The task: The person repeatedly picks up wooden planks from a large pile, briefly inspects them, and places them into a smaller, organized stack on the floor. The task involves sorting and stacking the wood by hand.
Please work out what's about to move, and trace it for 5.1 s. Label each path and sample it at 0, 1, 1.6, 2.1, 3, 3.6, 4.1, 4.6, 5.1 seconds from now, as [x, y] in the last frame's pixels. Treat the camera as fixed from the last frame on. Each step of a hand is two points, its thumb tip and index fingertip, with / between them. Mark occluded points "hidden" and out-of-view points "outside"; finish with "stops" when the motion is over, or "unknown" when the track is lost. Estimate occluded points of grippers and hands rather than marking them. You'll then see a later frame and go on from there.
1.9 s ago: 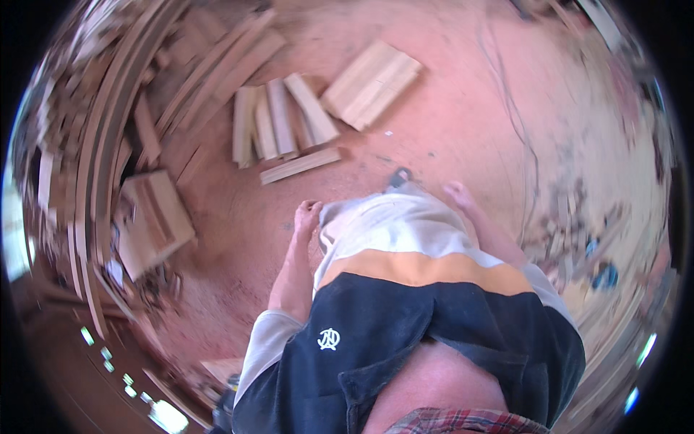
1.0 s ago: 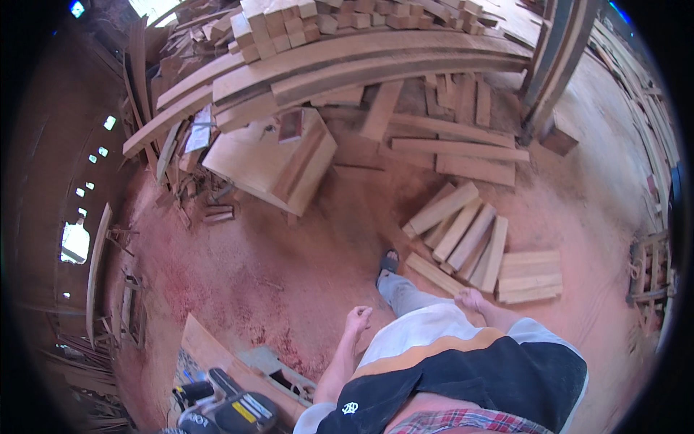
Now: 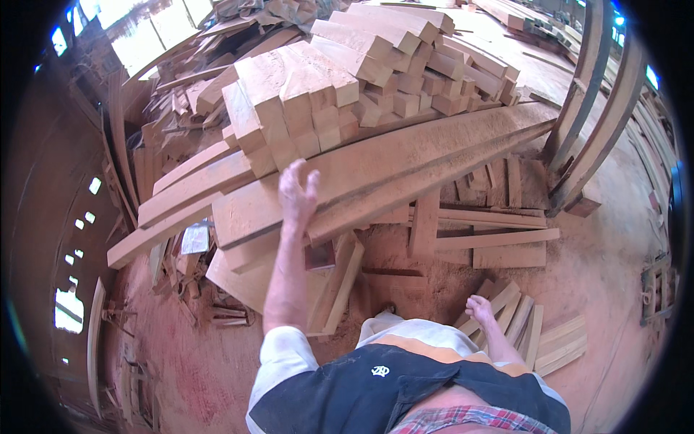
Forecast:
pale squared wooden plank: [242, 113] [244, 94] [239, 98] [277, 136] [457, 303] [493, 346] [452, 413] [516, 344] [501, 308]
left hand: [315, 174]/[303, 162] [264, 104]/[246, 93] [262, 91]/[247, 88] [291, 179]/[284, 168] [455, 335]/[460, 319] [496, 355]/[492, 360] [394, 331]/[389, 327] [404, 342]/[401, 337] [379, 273]/[368, 259]
right hand: [467, 299]/[469, 295] [440, 324]/[443, 325] [446, 335]/[451, 338] [467, 299]/[465, 298] [479, 316]/[480, 303] [517, 361]/[512, 350] [475, 409]/[466, 410] [520, 357]/[535, 358] [459, 355]/[465, 350]

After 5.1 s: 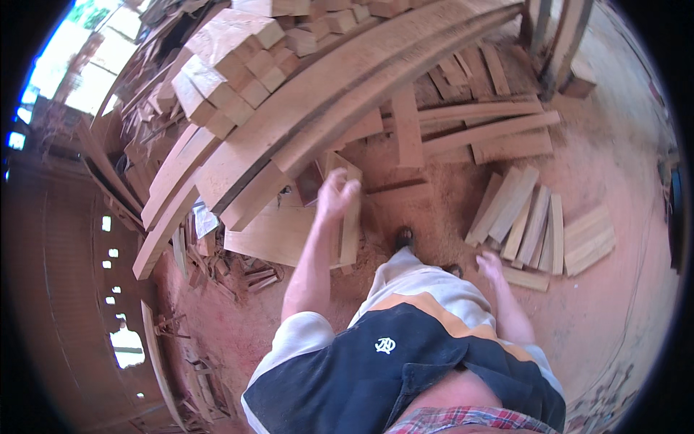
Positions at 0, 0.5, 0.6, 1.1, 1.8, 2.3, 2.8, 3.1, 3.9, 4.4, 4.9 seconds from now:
pale squared wooden plank: [192, 98] [186, 94] [185, 94] [187, 96] [188, 95] [187, 99] [195, 111] [226, 177] [485, 243] [534, 310] [520, 218]
left hand: [355, 185]/[344, 175] [206, 103]/[185, 109] [209, 99]/[189, 104] [204, 110]/[194, 105] [204, 104]/[190, 106] [201, 106]/[188, 103] [215, 132]/[196, 129] [248, 223]/[245, 207] [389, 248]/[387, 242] [376, 259]/[373, 257] [392, 227]/[387, 217]
right hand: [477, 257]/[483, 251] [490, 272]/[495, 269] [485, 259]/[491, 255] [444, 219]/[451, 211] [463, 255]/[469, 253] [452, 232]/[460, 228] [423, 208]/[426, 203] [306, 172]/[309, 168] [483, 261]/[492, 254] [531, 316]/[534, 315] [498, 236]/[509, 230]

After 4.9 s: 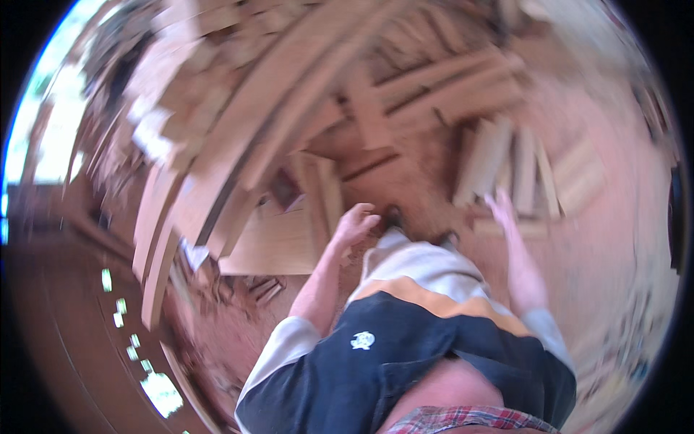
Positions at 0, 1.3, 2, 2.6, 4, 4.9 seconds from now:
pale squared wooden plank: hidden [163, 115] [192, 167] [383, 185] [424, 152] [424, 152]
left hand: [374, 216]/[367, 206] [170, 118]/[156, 122] [203, 212]/[196, 195] [377, 249]/[374, 236] [190, 110]/[171, 107] [154, 119]/[150, 123]
right hand: [486, 198]/[496, 188] [463, 248]/[469, 246] [320, 164]/[318, 162] [409, 206]/[405, 169] [466, 221]/[476, 214] [444, 211]/[449, 207]

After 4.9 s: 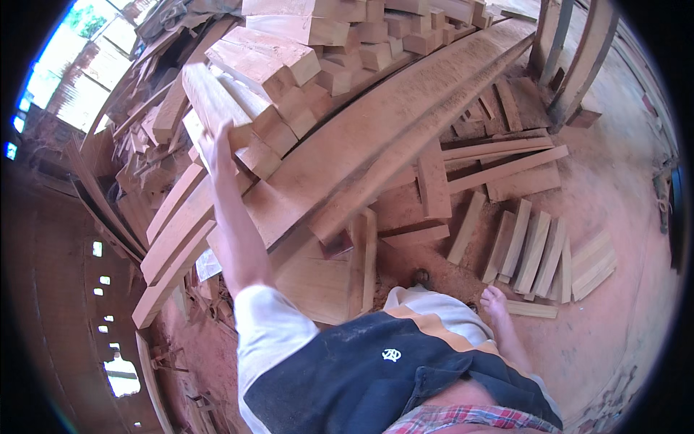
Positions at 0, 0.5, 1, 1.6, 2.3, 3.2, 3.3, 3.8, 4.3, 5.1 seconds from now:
pale squared wooden plank: [215, 102] [351, 220] [476, 242] [480, 225] stops
pale squared wooden plank: hidden hidden hidden hidden [210, 147] [375, 251] [412, 257] [512, 290] [521, 337] [536, 327]
left hand: [223, 121]/[211, 122] [414, 294]/[392, 264] [465, 301]/[458, 290] [438, 279]/[432, 264] [238, 163]/[213, 165] [422, 305]/[398, 282] [425, 297]/[418, 274] [533, 302]/[519, 281] [491, 296]/[487, 290] [455, 283]/[450, 277]
right hand: [485, 290]/[488, 286] [393, 242]/[386, 216] [500, 267]/[514, 247] [493, 325]/[496, 317] [494, 290]/[497, 286] [432, 277]/[419, 245] [468, 287]/[453, 255] [536, 317]/[531, 306] [546, 345]/[535, 333] [514, 320]/[507, 327]

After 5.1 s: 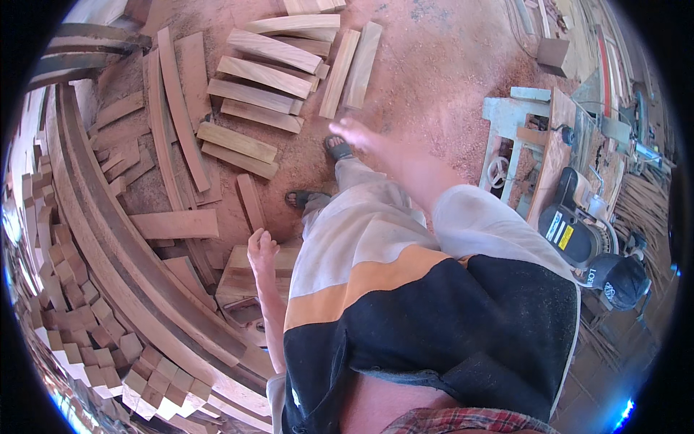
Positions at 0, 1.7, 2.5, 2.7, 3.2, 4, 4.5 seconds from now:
pale squared wooden plank: hidden [198, 406] [233, 327] [253, 265] [390, 100] [339, 72] [339, 72]
left hand: [267, 233]/[264, 229] [208, 394]/[214, 406] [266, 325]/[257, 328] [299, 288]/[286, 281] [312, 267]/[307, 263] [289, 260]/[283, 256] [189, 350]/[180, 363]
right hand: [330, 126]/[343, 124] [280, 174]/[282, 163] [241, 342]/[226, 325] [269, 270]/[245, 250] [387, 116]/[387, 109] [308, 178]/[310, 160] [328, 146]/[330, 136]

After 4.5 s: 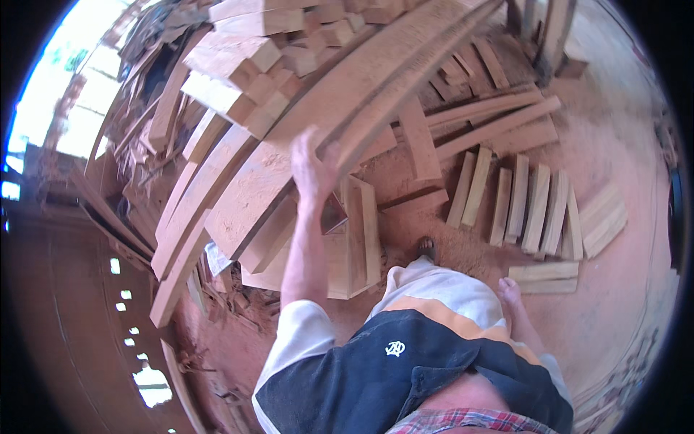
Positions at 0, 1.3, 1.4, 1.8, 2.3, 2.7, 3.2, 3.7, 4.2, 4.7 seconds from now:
pale squared wooden plank: [218, 95] [253, 165] [285, 183] [399, 214] [537, 289] [552, 289] [542, 327] stops
left hand: [332, 149]/[313, 132] [259, 199]/[269, 175] [302, 217]/[314, 194] [424, 280]/[410, 257] [441, 294]/[438, 286] [431, 285]/[426, 276] [414, 287]/[411, 280] [419, 259]/[417, 254] [460, 285]/[455, 272] [476, 316]/[478, 290]
right hand: [499, 279]/[502, 277] [440, 203]/[436, 198] [409, 186]/[399, 183] [415, 229]/[414, 198] [551, 296]/[560, 298] [542, 292]/[548, 295] [479, 288]/[485, 283] [496, 303]/[501, 302] [513, 347]/[513, 351] [516, 332]/[514, 343]

